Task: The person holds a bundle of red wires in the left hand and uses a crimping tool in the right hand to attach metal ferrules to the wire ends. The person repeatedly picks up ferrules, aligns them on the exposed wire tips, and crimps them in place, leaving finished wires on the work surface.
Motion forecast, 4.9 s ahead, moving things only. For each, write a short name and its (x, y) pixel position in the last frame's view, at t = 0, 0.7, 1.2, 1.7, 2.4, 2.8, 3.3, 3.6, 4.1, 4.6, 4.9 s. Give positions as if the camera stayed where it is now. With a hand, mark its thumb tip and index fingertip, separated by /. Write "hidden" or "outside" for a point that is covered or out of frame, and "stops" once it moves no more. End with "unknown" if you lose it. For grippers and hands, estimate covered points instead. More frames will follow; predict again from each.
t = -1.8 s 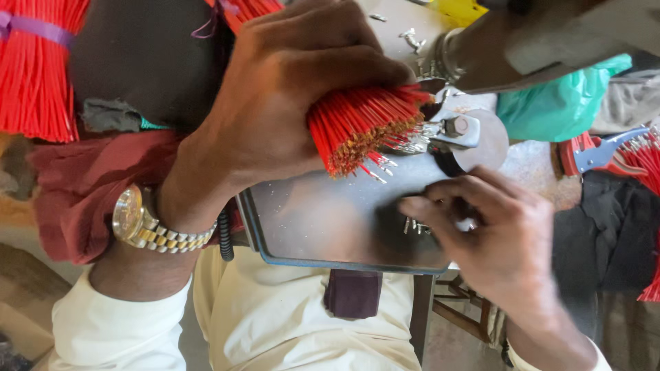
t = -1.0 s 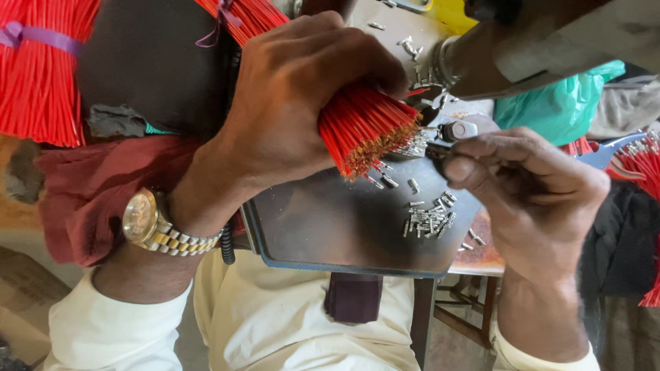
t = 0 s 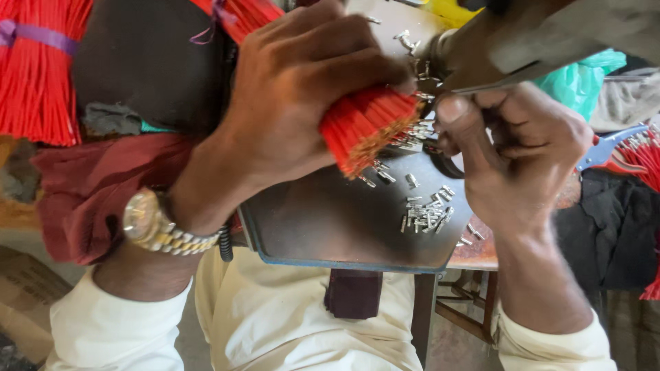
bundle of red wires: (364, 118) (356, 116) (359, 119) (366, 117) (346, 119) (354, 113) (363, 119) (370, 113) (354, 110) (358, 117) (365, 116)
small metal ferrule: (411, 180) (433, 142) (452, 107) hidden hidden hidden hidden hidden hidden hidden hidden
left hand: (386, 111)/(392, 82) (378, 112)/(380, 82) (383, 104)/(384, 82) (385, 111)/(392, 77) (372, 118)/(376, 85) (379, 105)/(367, 86) (383, 112)/(392, 80) (398, 111)/(398, 72) (369, 103)/(376, 79) (388, 103)/(389, 82) (379, 108)/(392, 78)
right hand: (447, 100)/(458, 110) (422, 185)/(425, 170) (471, 112)/(476, 104) (454, 94)/(464, 110) (407, 193)/(414, 184) (484, 128)/(498, 117) (450, 91)/(458, 100) (455, 93)/(464, 107) (401, 211)/(405, 199) (480, 105)/(481, 103) (451, 96)/(464, 102)

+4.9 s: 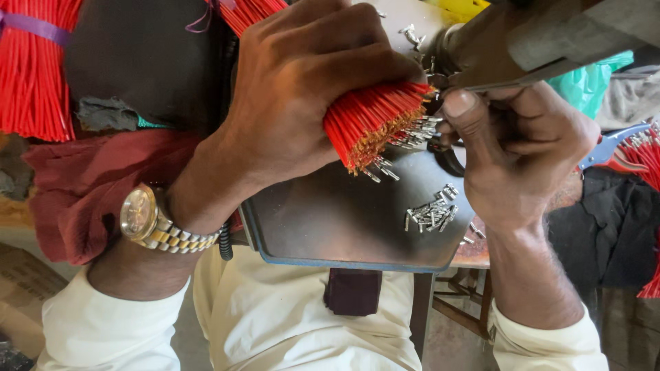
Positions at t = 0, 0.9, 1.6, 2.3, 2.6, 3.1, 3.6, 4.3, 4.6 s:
bundle of red wires: (369, 113) (365, 111) (365, 114) (351, 122) (357, 105) (361, 110) (362, 115) (384, 94) (377, 92)
left hand: (383, 105)/(397, 74) (380, 114)/(386, 81) (387, 103)/(393, 79) (384, 122)/(384, 90) (379, 112)/(387, 76) (381, 101)/(370, 83) (381, 103)/(397, 78) (405, 86)/(412, 51) (405, 94)/(412, 51)
right hand: (455, 93)/(468, 100) (387, 198)/(393, 176) (475, 96)/(478, 99) (447, 158)/(447, 155) (420, 221)/(414, 201) (489, 136)/(501, 125) (453, 87)/(466, 87) (496, 114)/(503, 108) (445, 114)/(488, 67)

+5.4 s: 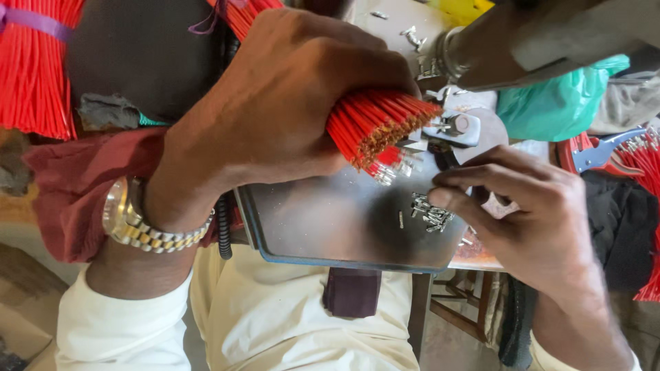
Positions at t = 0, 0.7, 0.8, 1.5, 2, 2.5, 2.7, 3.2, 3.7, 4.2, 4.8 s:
bundle of red wires: (373, 116) (373, 116) (370, 116) (380, 116) (352, 123) (367, 113) (368, 117) (380, 112) (367, 109) (368, 109) (368, 114)
small metal ferrule: hidden (469, 123) (462, 109) hidden hidden hidden hidden hidden hidden hidden hidden
small metal ferrule: hidden hidden hidden hidden hidden (480, 107) (460, 100) hidden hidden hidden hidden
left hand: (378, 130)/(397, 93) (390, 102)/(383, 88) (395, 100)/(385, 85) (397, 111)/(405, 72) (365, 141)/(363, 109) (392, 95)/(378, 81) (391, 101)/(393, 78) (393, 111)/(400, 70) (380, 114)/(389, 81) (399, 100)/(376, 83) (391, 102)/(398, 75)
right hand: (437, 191)/(443, 178) (475, 126)/(483, 116) (471, 114)/(479, 105) (457, 93)/(466, 101) (433, 197)/(431, 181) (483, 112)/(490, 105) (482, 104)/(480, 112) (459, 90)/(471, 106) (424, 221)/(413, 206) (454, 176)/(458, 166) (452, 93)/(466, 94)

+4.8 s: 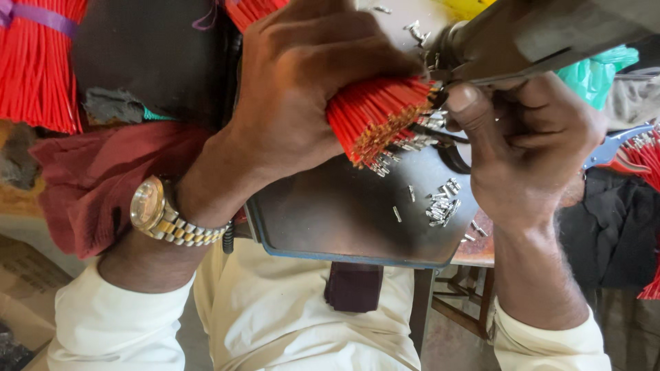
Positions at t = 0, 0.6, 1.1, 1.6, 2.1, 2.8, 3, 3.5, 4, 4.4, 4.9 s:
bundle of red wires: (371, 109) (361, 119) (372, 103) (368, 108) (375, 105) (370, 100) (368, 107) (382, 105) (369, 98) (361, 105) (376, 109)
small metal ferrule: hidden hidden (419, 188) (419, 188) (419, 188) (471, 104) hidden hidden hidden hidden hidden
left hand: (394, 97)/(401, 69) (384, 123)/(386, 95) (383, 93)/(386, 79) (395, 96)/(402, 69) (390, 104)/(403, 76) (393, 95)/(390, 70) (387, 100)/(397, 76) (393, 107)/(405, 68) (384, 101)/(396, 69) (385, 91)/(377, 75) (390, 106)/(401, 67)
right hand: (456, 88)/(471, 89) (450, 133)/(456, 139) (458, 165)/(455, 163) (462, 91)/(474, 90) (470, 96)/(467, 105) (476, 109)/(484, 101) (481, 95)/(486, 97) (463, 86)/(475, 107) (415, 200)/(413, 187) (486, 111)/(496, 100) (463, 91)/(476, 91)

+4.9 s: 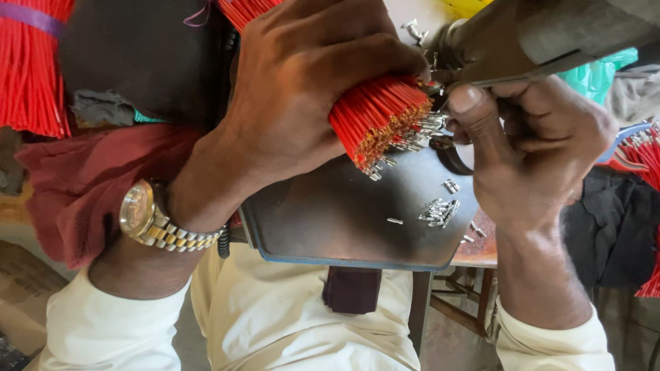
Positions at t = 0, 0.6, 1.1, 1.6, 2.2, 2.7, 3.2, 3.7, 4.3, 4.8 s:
bundle of red wires: (373, 110) (361, 113) (354, 108) (369, 116) (356, 126) (364, 111) (367, 110) (382, 111) (373, 99) (368, 111)
left hand: (388, 106)/(398, 67) (383, 119)/(373, 93) (378, 100)/(365, 80) (387, 103)/(396, 71) (380, 127)/(376, 97) (377, 106)/(388, 74) (388, 97)/(385, 73) (391, 103)/(401, 67) (381, 93)/(396, 67) (389, 103)/(394, 74)
right hand: (461, 90)/(474, 90) (446, 192)/(444, 175) (494, 135)/(507, 130) (459, 89)/(474, 88) (457, 157)/(455, 160) (482, 151)/(484, 146) (468, 88)/(476, 90) (467, 96)/(479, 118) (407, 215)/(404, 200) (477, 90)/(483, 89)

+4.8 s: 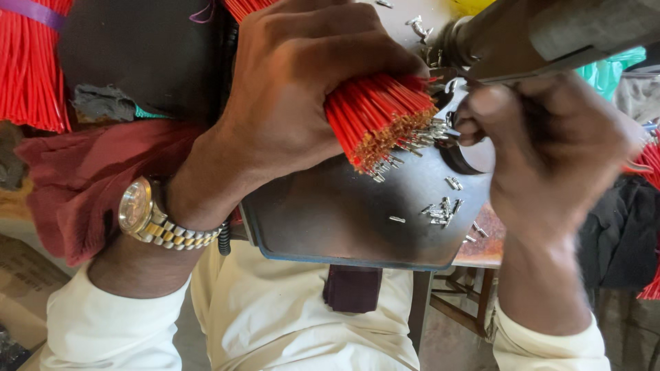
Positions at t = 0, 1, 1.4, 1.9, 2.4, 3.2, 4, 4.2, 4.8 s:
bundle of red wires: (371, 109) (372, 104) (367, 108) (373, 115) (381, 113) (369, 102) (376, 110) (388, 107) (371, 98)
left hand: (392, 101)/(398, 72) (383, 103)/(388, 73) (385, 92)/(376, 71) (395, 101)/(399, 76) (395, 108)/(407, 70) (380, 97)/(395, 68) (393, 105)/(403, 69) (394, 100)/(409, 64) (382, 101)/(388, 71)
right hand: (482, 89)/(488, 88) (451, 185)/(462, 173) (438, 190)/(447, 182) (491, 107)/(502, 98) (466, 94)/(477, 95) (414, 181)/(416, 170) (468, 90)/(472, 86) (476, 85)/(479, 92) (421, 212)/(441, 203)

